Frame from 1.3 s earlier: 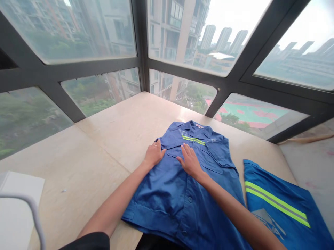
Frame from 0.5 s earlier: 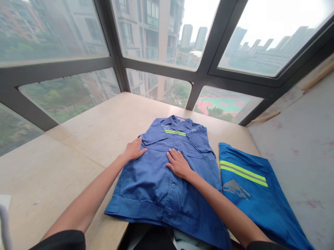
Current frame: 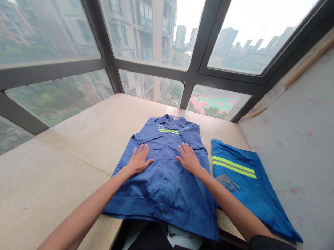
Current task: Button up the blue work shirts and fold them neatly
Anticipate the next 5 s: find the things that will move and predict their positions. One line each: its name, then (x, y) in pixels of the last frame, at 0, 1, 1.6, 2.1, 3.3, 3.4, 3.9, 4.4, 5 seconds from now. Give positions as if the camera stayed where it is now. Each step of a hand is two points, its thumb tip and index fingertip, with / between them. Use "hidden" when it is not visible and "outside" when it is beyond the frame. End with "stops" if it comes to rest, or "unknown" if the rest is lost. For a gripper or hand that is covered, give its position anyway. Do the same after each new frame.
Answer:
blue work shirt with yellow reflective stripes: (166, 164) (166, 164) (166, 164) (166, 164) (165, 166) (165, 165) (164, 159) (177, 191) (173, 167)
left hand: (153, 159)/(149, 148) (166, 157)/(163, 146) (164, 211)/(166, 189) (152, 209)/(160, 192) (131, 199)/(142, 195) (129, 198)/(140, 193) (111, 178)/(124, 170) (96, 162)/(103, 155) (131, 123)/(133, 124)
right hand: (177, 156)/(179, 146) (182, 154)/(184, 145) (183, 209)/(180, 189) (187, 217)/(181, 203) (203, 213)/(194, 210) (209, 210)/(199, 207) (219, 174)/(212, 168) (253, 186)/(235, 164) (221, 143)/(216, 136)

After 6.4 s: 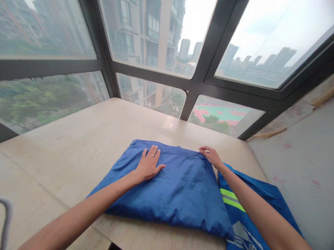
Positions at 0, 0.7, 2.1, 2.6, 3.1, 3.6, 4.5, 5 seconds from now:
blue work shirt with yellow reflective stripes: (167, 182) (160, 178) (160, 178) (160, 178) (160, 178) (160, 178) (160, 178) (159, 185)
left hand: (164, 164)/(160, 151) (161, 156)/(156, 145) (158, 182)/(154, 170) (141, 189)/(135, 175) (140, 189)/(135, 174) (140, 194)/(135, 178) (73, 198)/(74, 192) (101, 188)/(101, 188)
right hand: (200, 150)/(198, 150) (164, 159)/(167, 148) (164, 219)/(167, 191) (209, 222)/(191, 205) (217, 228)/(200, 208) (153, 180)/(159, 163) (157, 174)/(162, 162) (119, 164)/(124, 157)

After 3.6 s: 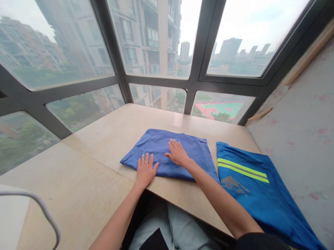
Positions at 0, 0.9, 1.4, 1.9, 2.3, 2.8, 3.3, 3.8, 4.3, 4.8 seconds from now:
blue work shirt with yellow reflective stripes: (171, 154) (171, 154) (170, 154) (171, 158) (171, 159) (159, 151) (168, 158) (167, 158) (168, 159) (170, 163)
left hand: (157, 164)/(152, 155) (116, 163)/(115, 162) (132, 157)/(132, 158) (147, 160)/(151, 148) (143, 160)/(145, 147) (155, 159)/(166, 147) (168, 188)/(184, 180) (173, 192)/(184, 184) (154, 176)/(146, 159) (141, 175)/(146, 163)
right hand: (165, 153)/(168, 144) (168, 153)/(171, 146) (141, 145)/(143, 141) (144, 132)/(151, 134) (153, 134)/(155, 131) (160, 124)/(163, 124) (182, 145)/(182, 145) (184, 145)/(184, 144) (173, 154)/(178, 145) (177, 158)/(183, 149)

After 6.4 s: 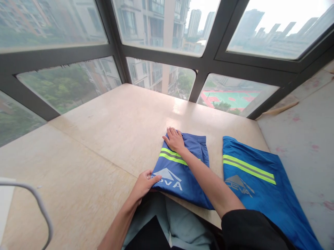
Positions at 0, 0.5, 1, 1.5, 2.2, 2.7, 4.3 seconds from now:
blue work shirt with yellow reflective stripes: (182, 165) (181, 167) (181, 165) (186, 161) (187, 159) (188, 159) (180, 168)
left hand: (163, 176)/(159, 175) (162, 184)/(154, 175) (153, 184)/(150, 176) (158, 175)/(158, 171) (157, 175)/(158, 170) (171, 166)/(168, 168) (164, 183)/(160, 177)
right hand: (164, 136)/(167, 128) (178, 142)/(183, 131) (190, 144)/(196, 137) (196, 141)/(203, 135) (197, 141)/(203, 135) (197, 141)/(202, 135) (203, 154)/(198, 157)

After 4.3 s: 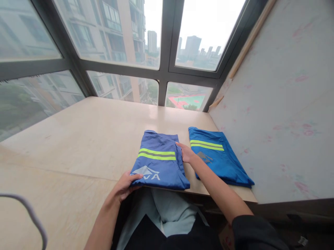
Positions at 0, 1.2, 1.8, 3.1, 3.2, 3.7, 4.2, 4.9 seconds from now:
blue work shirt with yellow reflective stripes: (159, 160) (206, 142) (213, 152) stops
left hand: (146, 175)/(142, 172) (198, 150)/(191, 148) (207, 154)/(201, 153) (205, 133)/(198, 125) (203, 134)/(196, 126) (203, 136)/(194, 128) (195, 130)/(192, 127) (203, 154)/(201, 145)
right hand: (175, 144)/(172, 147) (212, 122)/(212, 120) (217, 136)/(218, 135) (204, 133)/(206, 127) (207, 134)/(211, 130) unknown

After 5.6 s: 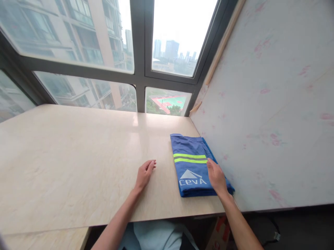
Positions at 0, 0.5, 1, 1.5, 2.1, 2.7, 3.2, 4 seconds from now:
left hand: (153, 161)/(156, 161) (133, 171)/(136, 175) (134, 174)/(135, 174) (135, 176)/(134, 179) (134, 177)/(133, 181) (134, 177)/(133, 180) stops
right hand: (208, 162)/(205, 158) (151, 172)/(147, 177) (149, 176)/(146, 182) (147, 176)/(145, 184) (146, 178)/(145, 186) (144, 179)/(145, 187) (143, 179)/(145, 186) (188, 172)/(182, 169)

